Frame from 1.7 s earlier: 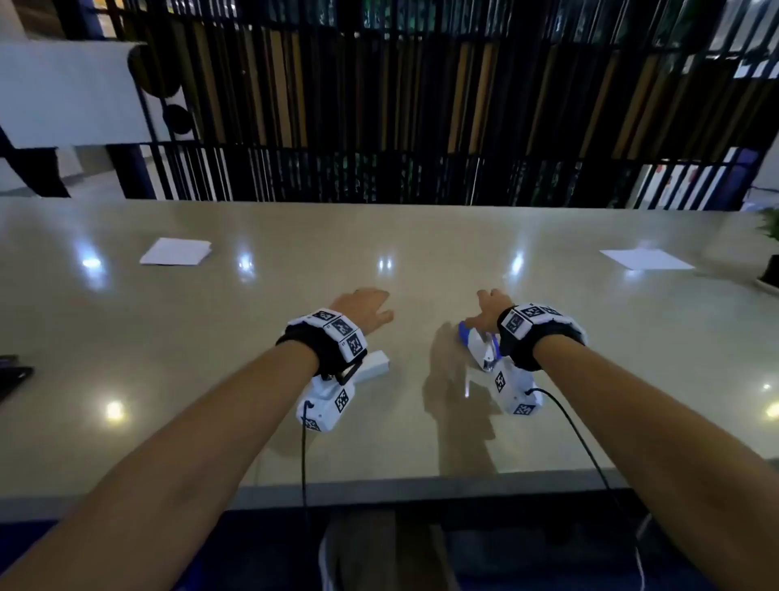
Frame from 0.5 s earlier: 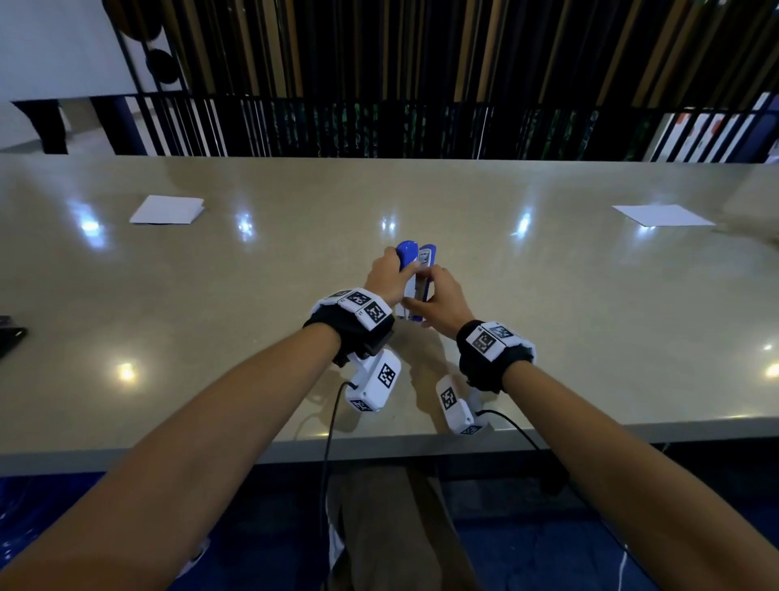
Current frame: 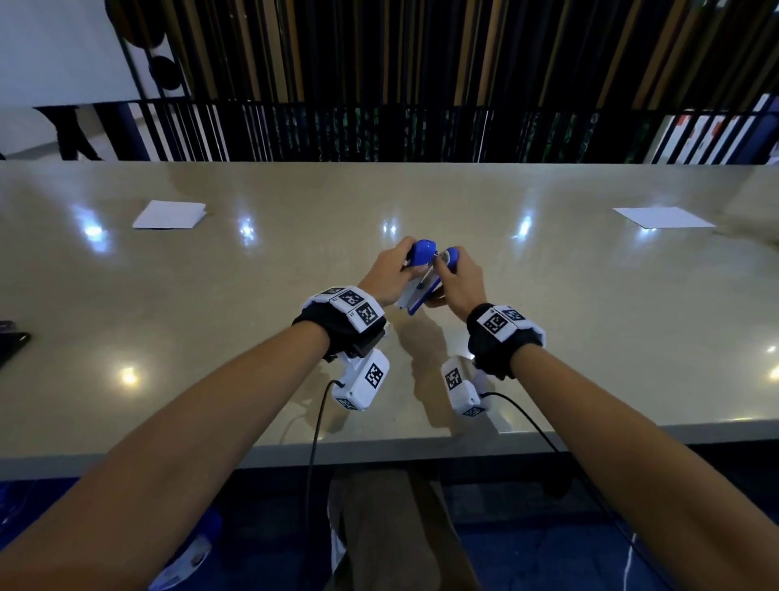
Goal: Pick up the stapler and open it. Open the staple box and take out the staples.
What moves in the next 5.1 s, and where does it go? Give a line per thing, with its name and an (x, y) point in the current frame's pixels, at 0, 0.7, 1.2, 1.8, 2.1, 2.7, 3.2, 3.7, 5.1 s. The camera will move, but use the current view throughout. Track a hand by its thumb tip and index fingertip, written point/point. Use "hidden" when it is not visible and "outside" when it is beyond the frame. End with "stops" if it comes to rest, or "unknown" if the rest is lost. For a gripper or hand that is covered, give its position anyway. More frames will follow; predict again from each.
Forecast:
blue and white stapler: (427, 277) (415, 274) (415, 266) (415, 268) (419, 294) (426, 334) (425, 336) (418, 338) (418, 338)
small white staple box: (370, 328) (370, 328) (370, 328) (370, 328) (370, 328) (366, 329) (363, 330) (367, 290) (354, 280)
left hand: (424, 266)/(420, 257) (391, 244)/(384, 217) (360, 251)/(356, 239) (360, 257)/(359, 248) (375, 260)/(376, 248) (408, 292)/(410, 295) (383, 332)/(370, 318) (386, 300)/(369, 291) (369, 290)/(351, 282)
right hand: (435, 256)/(439, 260) (459, 282)/(458, 280) (462, 292)/(474, 276) (481, 262)/(475, 269) (434, 309)/(450, 316) (407, 325)/(409, 296) (409, 324)/(420, 308) (396, 288)/(401, 284) (389, 273)/(383, 256)

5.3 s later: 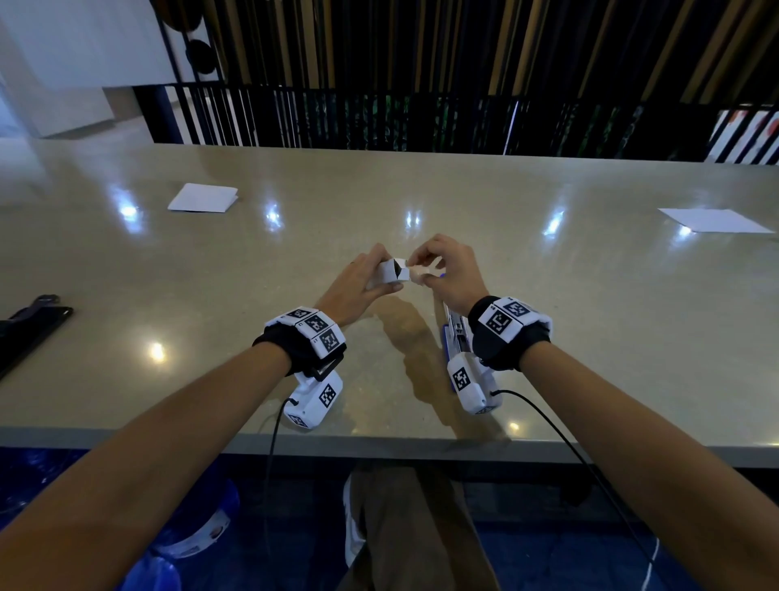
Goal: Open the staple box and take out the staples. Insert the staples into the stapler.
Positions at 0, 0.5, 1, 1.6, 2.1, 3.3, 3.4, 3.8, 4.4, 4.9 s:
small white staple box: (391, 271) (389, 268) (388, 271) (388, 268) (394, 271) (391, 269) (387, 267) (382, 270) (371, 294) (361, 307)
silver strip of staples: hidden hidden hidden hidden hidden (405, 269) (407, 268) (424, 255) (434, 274) (451, 275)
left hand: (401, 282)/(385, 273) (398, 280)/(387, 270) (400, 282)/(387, 270) (396, 279)/(385, 269) (404, 285)/(399, 255) (401, 281)/(399, 263) (395, 279)/(391, 263) (391, 283)/(377, 264) (388, 297)/(377, 273) (455, 281)/(442, 298)
right hand: (417, 277)/(412, 267) (410, 267)/(404, 266) (404, 267)/(402, 269) (396, 282)/(401, 260) (395, 287)/(401, 264) (406, 263)/(411, 269) (415, 259)/(415, 264) (442, 241)/(440, 250) (451, 256)/(448, 264) (452, 263)/(454, 276)

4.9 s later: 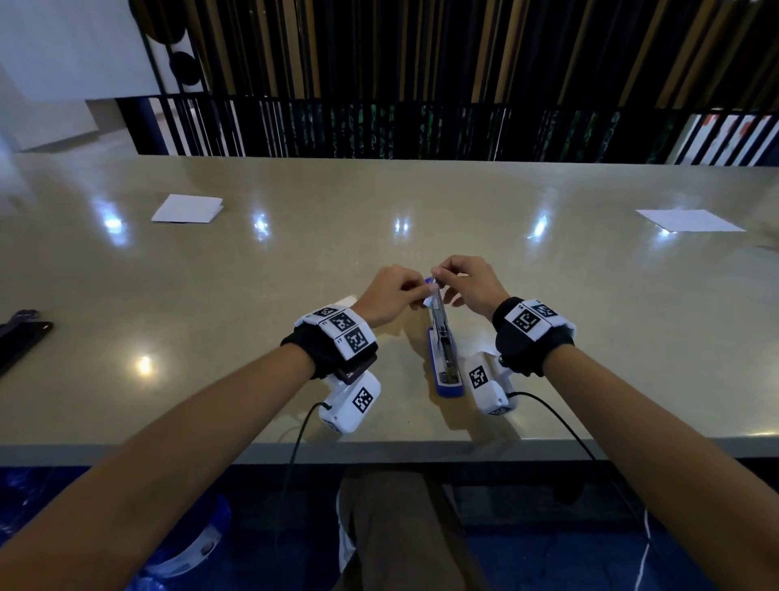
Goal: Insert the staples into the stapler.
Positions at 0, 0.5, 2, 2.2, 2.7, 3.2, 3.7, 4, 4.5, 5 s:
silver strip of staples: (432, 279) (453, 301) (448, 346) (450, 349) (448, 346) (446, 345) (445, 343) (447, 345) (447, 348) (445, 351)
left hand: (436, 285)/(424, 302) (457, 342)/(441, 334) (451, 360)/(436, 331) (449, 359)/(437, 334) (449, 360)/(433, 330) (450, 358)/(437, 314) (448, 363)/(443, 325) stops
right hand: (433, 267)/(435, 280) (459, 283)/(458, 289) (447, 337)/(446, 335) (448, 342)/(447, 335) (451, 346)/(449, 338) (454, 355)/(446, 339) (449, 346)/(445, 334) (449, 331)/(446, 326) (447, 335)/(446, 332) (447, 347)/(444, 340)

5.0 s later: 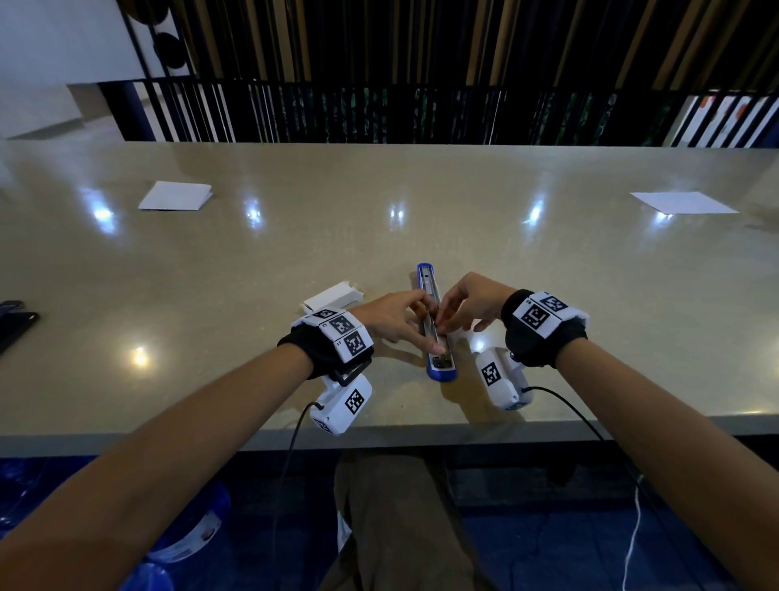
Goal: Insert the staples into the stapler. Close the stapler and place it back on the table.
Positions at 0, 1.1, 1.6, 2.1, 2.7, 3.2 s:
blue and white stapler: (433, 322) (430, 310) (426, 304) (405, 312) (406, 313) (455, 293)
left hand: (441, 347)/(436, 314) (407, 326)/(412, 305) (393, 333)/(386, 307) (382, 336)/(378, 300) (383, 333)/(379, 297) (384, 329)/(382, 299)
right hand: (440, 331)/(438, 324) (473, 303)/(468, 286) (450, 271)/(440, 245) (398, 295)/(390, 292) (415, 310)/(400, 298) (454, 292)/(446, 268)

